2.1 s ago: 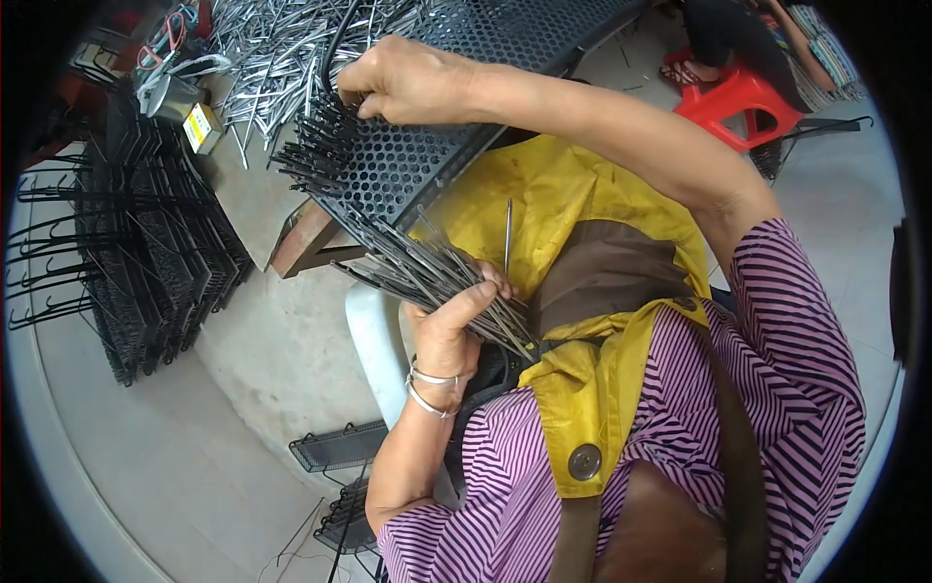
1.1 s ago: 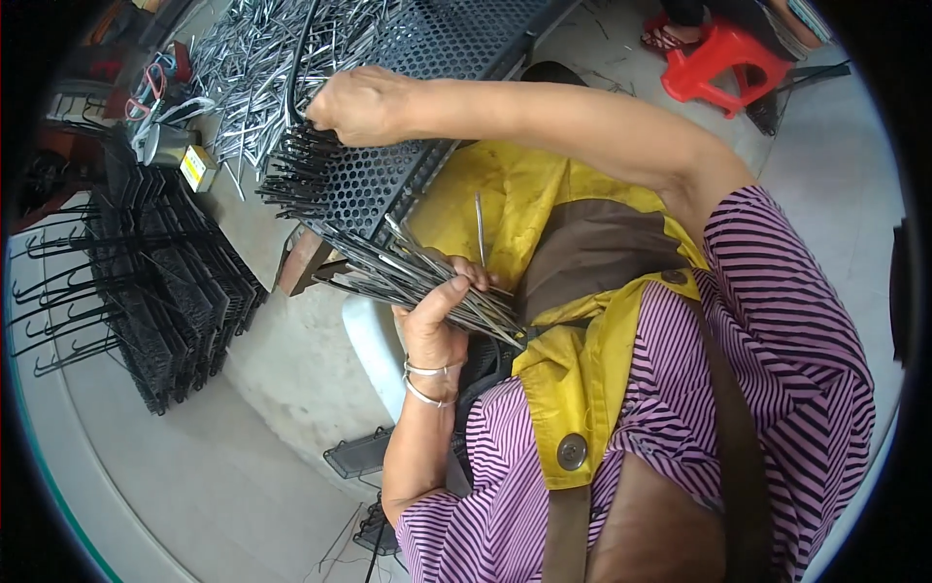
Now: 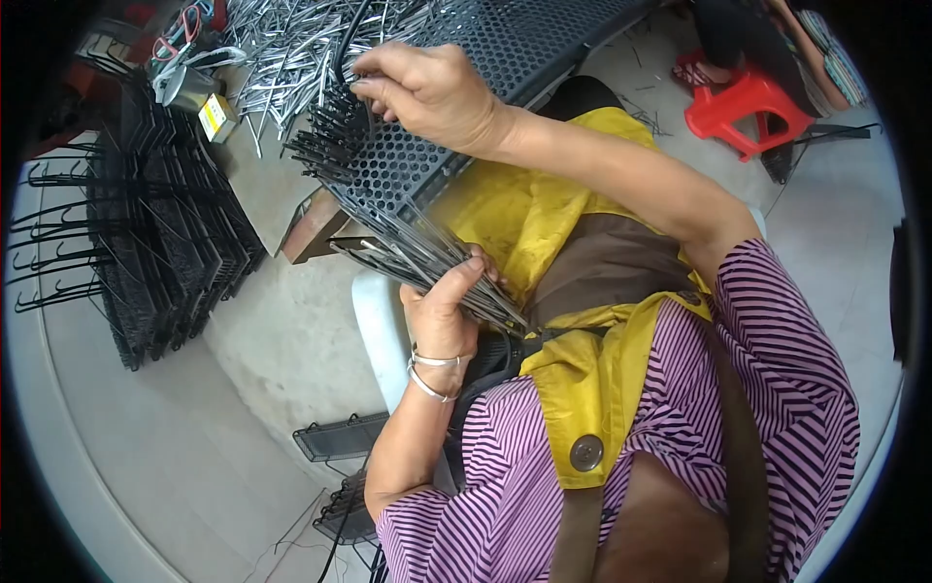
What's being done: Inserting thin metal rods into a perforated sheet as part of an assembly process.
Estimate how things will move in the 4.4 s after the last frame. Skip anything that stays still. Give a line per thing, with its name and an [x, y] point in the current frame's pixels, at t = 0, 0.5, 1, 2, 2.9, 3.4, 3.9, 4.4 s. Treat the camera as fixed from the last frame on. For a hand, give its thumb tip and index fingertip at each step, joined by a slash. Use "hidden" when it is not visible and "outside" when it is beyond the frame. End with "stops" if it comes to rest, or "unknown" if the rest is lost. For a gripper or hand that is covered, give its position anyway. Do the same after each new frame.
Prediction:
bundle of thin metal rods: [430, 265] [434, 263] [434, 264] [438, 257] [443, 255] [440, 255] [447, 256] [453, 249]
thin metal rod: hidden hidden hidden hidden [464, 195] [384, 104] hidden hidden
thin metal rod: hidden hidden hidden hidden hidden hidden [400, 197] [378, 102]
left hand: [476, 263]/[467, 249] [481, 262]/[467, 246] [478, 263]/[472, 245] [487, 259]/[483, 245] [489, 256]/[485, 244] [489, 258]/[485, 245] [498, 265]/[490, 242] [499, 262]/[491, 243]
right hand: [359, 88]/[355, 72] [364, 120]/[360, 121] [397, 185]/[401, 153] [355, 93]/[351, 74] [442, 168]/[446, 172] [376, 68]/[376, 64] [376, 151]/[392, 148] [377, 54]/[383, 57]

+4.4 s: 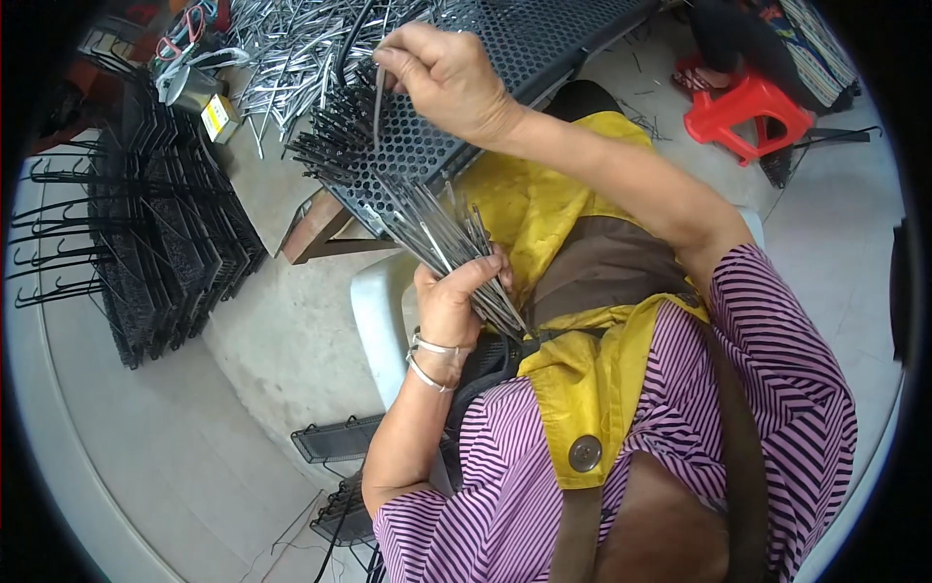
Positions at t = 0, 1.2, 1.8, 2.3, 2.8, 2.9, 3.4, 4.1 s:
thin metal rod: [379, 105] [357, 145] hidden hidden hidden hidden hidden hidden
right hand: [378, 57]/[385, 61] [338, 118]/[342, 108] [343, 145]/[347, 145] [344, 146]/[346, 142] [327, 140]/[328, 134] [333, 143]/[330, 138] [314, 169]/[335, 139] [385, 171]/[383, 169]

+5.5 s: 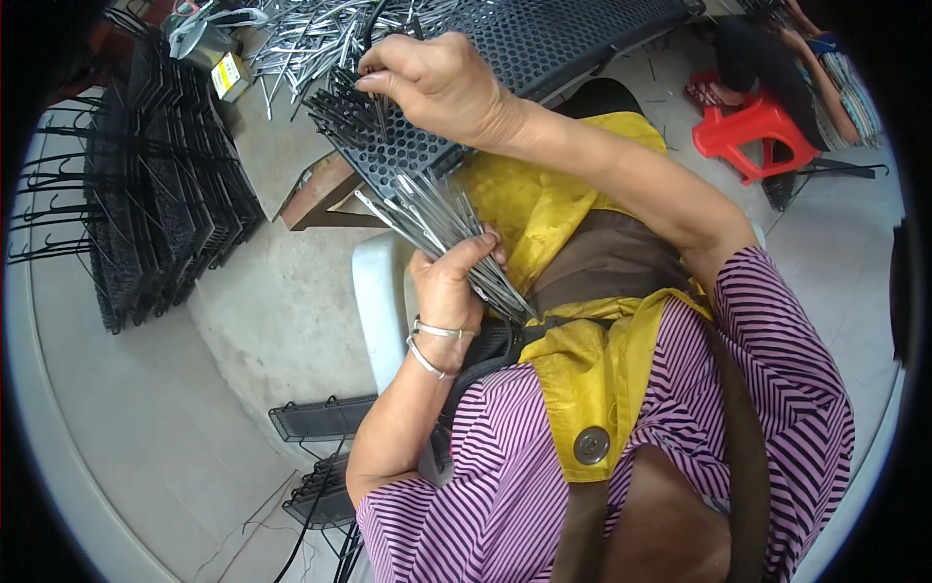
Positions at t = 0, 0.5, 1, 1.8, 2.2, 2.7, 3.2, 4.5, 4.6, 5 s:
bundle of thin metal rods: [450, 240] [455, 238] [452, 236] [466, 231] [471, 231] [468, 230] [463, 234] [476, 233] stops
left hand: [490, 239]/[479, 225] [495, 240]/[484, 226] [494, 240]/[483, 226] [503, 235]/[495, 223] [505, 235]/[497, 223] [506, 235]/[498, 224] [503, 239]/[492, 220] [515, 242]/[504, 221] stops
right hand: [364, 80]/[367, 67] [350, 123]/[354, 119] [355, 133]/[353, 121] [348, 128]/[339, 104] [351, 122]/[359, 108] [348, 128]/[346, 122] [407, 139]/[411, 116] [352, 120]/[351, 114] [358, 130]/[359, 123] [411, 137]/[415, 120]

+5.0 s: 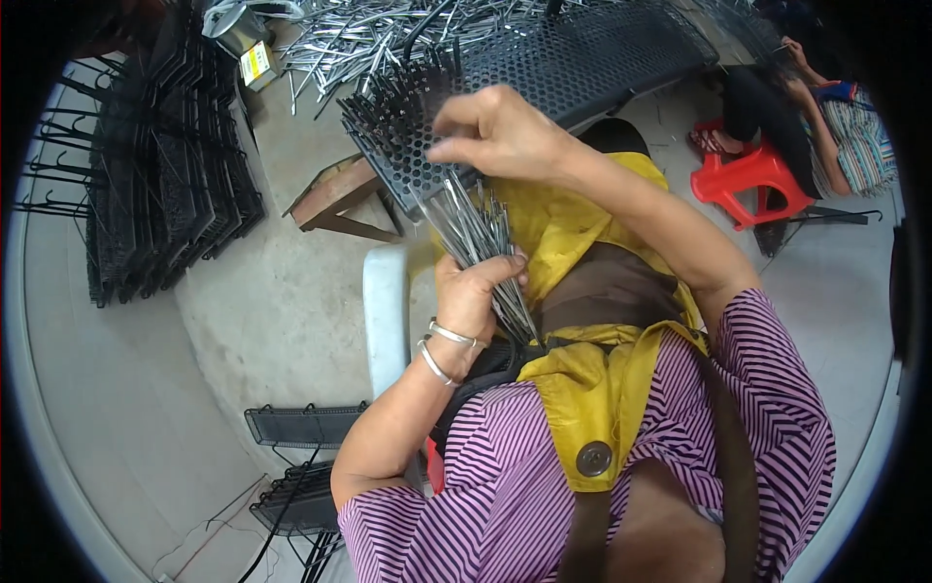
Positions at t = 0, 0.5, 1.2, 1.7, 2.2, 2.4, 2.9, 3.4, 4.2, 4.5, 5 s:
bundle of thin metal rods: [484, 254] [484, 255] [484, 258] [493, 260] [484, 254] [483, 254] [482, 254] [479, 253] [482, 254] [479, 250] [491, 280]
thin metal rod: hidden [474, 141] [413, 154] hidden hidden hidden hidden hidden hidden hidden hidden
thin metal rod: hidden hidden hidden [468, 212] [467, 96] [443, 97] [428, 105] hidden hidden hidden hidden
right hand: [437, 151]/[443, 135] [461, 93]/[467, 85] [411, 128]/[418, 119] [448, 169]/[455, 171] [475, 43]/[482, 58] [444, 49]/[460, 55] [407, 72]/[428, 66] [400, 96]/[421, 92] [396, 99]/[411, 96] [403, 130]/[415, 123] [410, 224]/[411, 200]

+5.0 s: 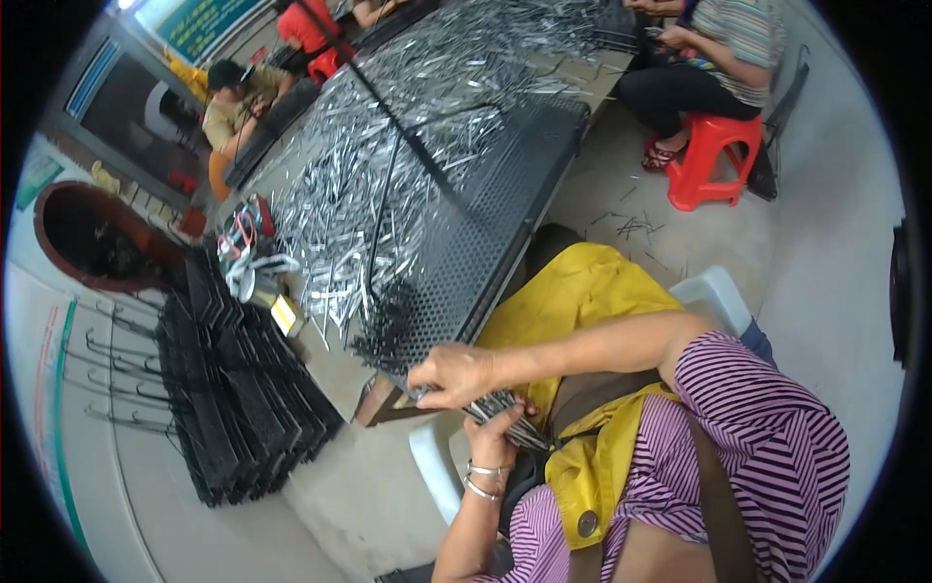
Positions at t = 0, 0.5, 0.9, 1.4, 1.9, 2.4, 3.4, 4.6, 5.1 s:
bundle of thin metal rods: [505, 418] [497, 416] [501, 422] [501, 422] [428, 424] [419, 417] [422, 414] [486, 403] [505, 409]
left hand: [517, 409]/[506, 392] [514, 414]/[505, 396] [516, 424]/[518, 405] [518, 412]/[511, 402] [443, 411]/[426, 393] [426, 402]/[427, 409] [434, 400]/[432, 405] [507, 394]/[489, 378] [536, 407]/[531, 390]
right hand: [424, 410]/[422, 392] [434, 393]/[435, 387] [444, 394]/[442, 391] [440, 396]/[442, 387] [486, 297]/[493, 298] [490, 265]/[496, 285] [483, 257]/[487, 275] [489, 311]/[499, 330] [509, 393]/[506, 390]

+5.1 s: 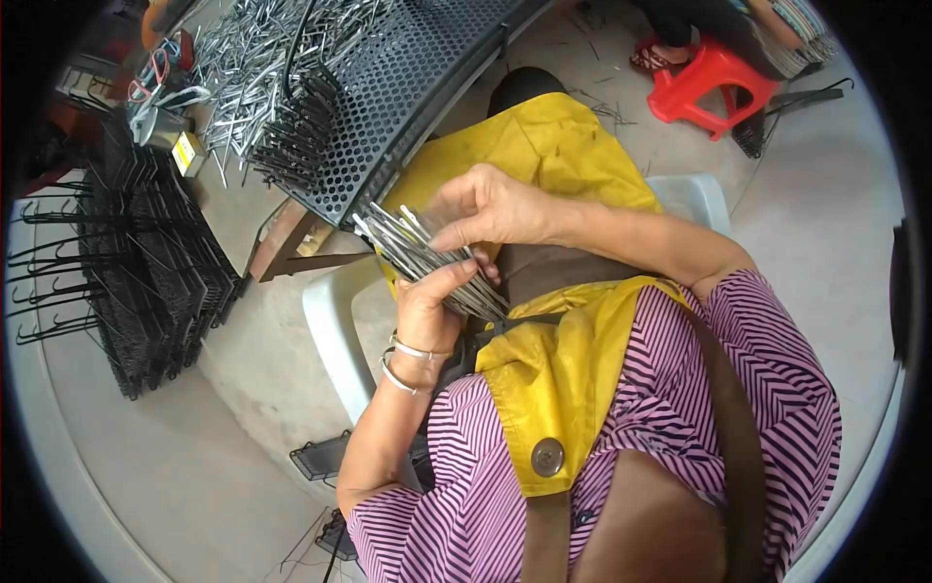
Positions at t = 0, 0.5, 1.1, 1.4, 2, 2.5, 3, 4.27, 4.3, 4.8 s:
bundle of thin metal rods: [430, 262] [435, 264] [430, 263] [423, 269] [419, 275] stops
few thin metal rods: hidden [473, 255] [485, 252] [482, 216] [320, 141] [308, 176] hidden hidden hidden hidden
left hand: [471, 265]/[466, 243] [476, 263]/[464, 241] [473, 264]/[457, 241] [458, 266]/[446, 252] [452, 266]/[445, 262] [450, 262]/[448, 260] [454, 262]/[452, 261] [455, 270]/[445, 256] stops
right hand: [439, 240]/[435, 236] [467, 238]/[455, 226] [473, 241]/[476, 237] [473, 188]/[469, 183] [323, 126]/[313, 118] [317, 155]/[306, 153] [294, 167]/[281, 158] [429, 247]/[427, 234] [433, 250]/[429, 238] [445, 248]/[443, 241]

